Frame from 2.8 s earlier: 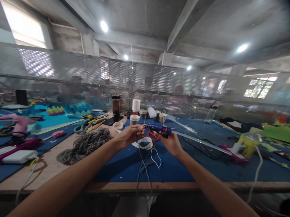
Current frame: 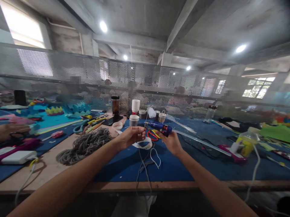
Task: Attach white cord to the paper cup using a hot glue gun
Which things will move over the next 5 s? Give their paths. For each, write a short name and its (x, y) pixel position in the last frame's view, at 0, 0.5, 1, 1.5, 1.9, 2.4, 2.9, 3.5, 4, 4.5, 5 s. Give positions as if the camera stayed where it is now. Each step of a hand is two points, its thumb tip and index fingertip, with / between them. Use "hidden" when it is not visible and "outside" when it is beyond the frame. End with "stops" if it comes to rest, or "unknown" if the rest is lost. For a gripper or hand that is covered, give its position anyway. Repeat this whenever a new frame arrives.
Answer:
blue hot glue gun: (162, 128) (162, 129) (160, 131) (161, 130) (161, 129) (162, 128) (160, 130) (160, 130) (159, 131) (159, 131) (169, 121)
right hand: (157, 133)/(159, 134) (156, 133)/(159, 134) (156, 134)/(158, 134) (156, 134)/(158, 134) (157, 132)/(158, 134) (158, 131)/(159, 135) (155, 134)/(157, 137) (155, 133)/(156, 135) (155, 134)/(157, 135) (155, 134)/(157, 135) (164, 126)/(165, 131)

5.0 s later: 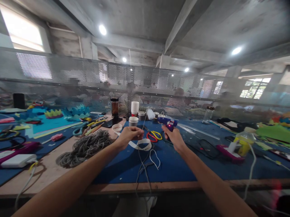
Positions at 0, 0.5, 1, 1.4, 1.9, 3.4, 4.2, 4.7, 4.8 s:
blue hot glue gun: (168, 122) (173, 137) (170, 137) (171, 139) stops
short white paper cup: (133, 122) (133, 122) (133, 122) (133, 122) (135, 122) (133, 149) (130, 151) stops
short piece of white cord: (144, 123) (145, 123) (144, 125) (147, 133) (167, 116) (143, 139) (134, 141) (130, 141) (130, 142)
left hand: (144, 131)/(142, 133) (145, 132)/(144, 133) (145, 131)/(144, 133) (149, 135)/(148, 138) (138, 123)/(138, 120) (132, 159)/(130, 151) (131, 158)/(128, 140) (131, 161)/(129, 142) (131, 161)/(128, 142)
right hand: (163, 127)/(164, 132) (168, 132)/(169, 139) (172, 133)/(175, 138) (155, 130)/(150, 125) (171, 118)/(168, 116) (150, 140)/(145, 140) (141, 138)/(142, 140) (136, 136)/(139, 138) (136, 136)/(138, 138)

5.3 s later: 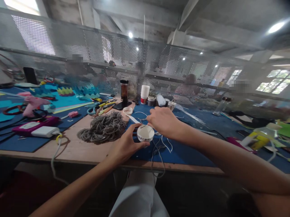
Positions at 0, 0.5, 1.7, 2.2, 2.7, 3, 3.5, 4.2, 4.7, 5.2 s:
short piece of white cord: (145, 125) (143, 125) (153, 118) (155, 118) (158, 118) (155, 115) (153, 116) (150, 117) (147, 117) (150, 114)
left hand: (147, 143)/(143, 126) (147, 143)/(142, 126) (152, 120)/(151, 122) (153, 120)/(151, 122) (147, 96)/(146, 93) (154, 116)/(154, 111) (151, 116)/(150, 112) (148, 119)/(147, 114) (136, 113)/(137, 111) (150, 116)/(147, 118)
right hand: (149, 122)/(152, 122) (149, 121)/(151, 122) (159, 120)/(157, 122) (164, 122)/(159, 125) (161, 116)/(157, 116) (158, 116)/(155, 116) (155, 118)/(152, 117) (152, 118)/(150, 117) (153, 117)/(146, 116) (153, 115)/(153, 116)

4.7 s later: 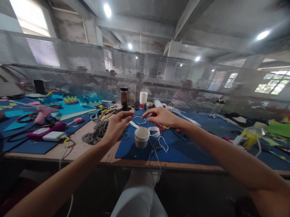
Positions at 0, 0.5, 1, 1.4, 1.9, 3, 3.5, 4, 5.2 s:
short piece of white cord: (143, 119) (146, 117) (148, 118) (148, 119) (147, 120) (145, 122) (146, 123) (145, 126) (146, 126)
left hand: (134, 117)/(135, 114) (146, 119)/(144, 120) (145, 121)/(145, 122) (145, 120)/(146, 120) (144, 120)/(145, 120) (144, 122)/(144, 123) (144, 123)/(145, 123) (142, 125)/(143, 125) (141, 126)/(142, 123)
right hand: (148, 119)/(143, 119) (148, 117)/(149, 119) (152, 119)/(150, 120) (150, 118)/(148, 119) (149, 119)/(148, 120) (146, 122)/(145, 122) (147, 123)/(147, 123) (146, 124)/(145, 124) (143, 140)/(145, 123)

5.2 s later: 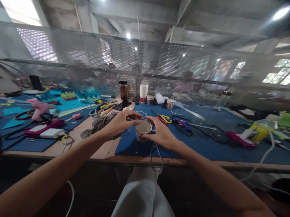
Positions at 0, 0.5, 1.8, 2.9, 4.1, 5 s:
short white paper cup: (143, 131) (146, 125) (154, 123) (154, 120) stops
short piece of white cord: (146, 121) (150, 118) (155, 128) (154, 125) (156, 117) (151, 114)
left hand: (141, 122)/(142, 118) (145, 136)/(146, 115) (154, 132)/(152, 114) (154, 131)/(152, 113) (153, 130)/(153, 113) (151, 130)/(150, 112)
right hand: (143, 137)/(145, 118) (146, 134)/(150, 116) (164, 118)/(163, 110) (160, 120)/(162, 109) (156, 129)/(158, 110) (183, 121)/(185, 120)

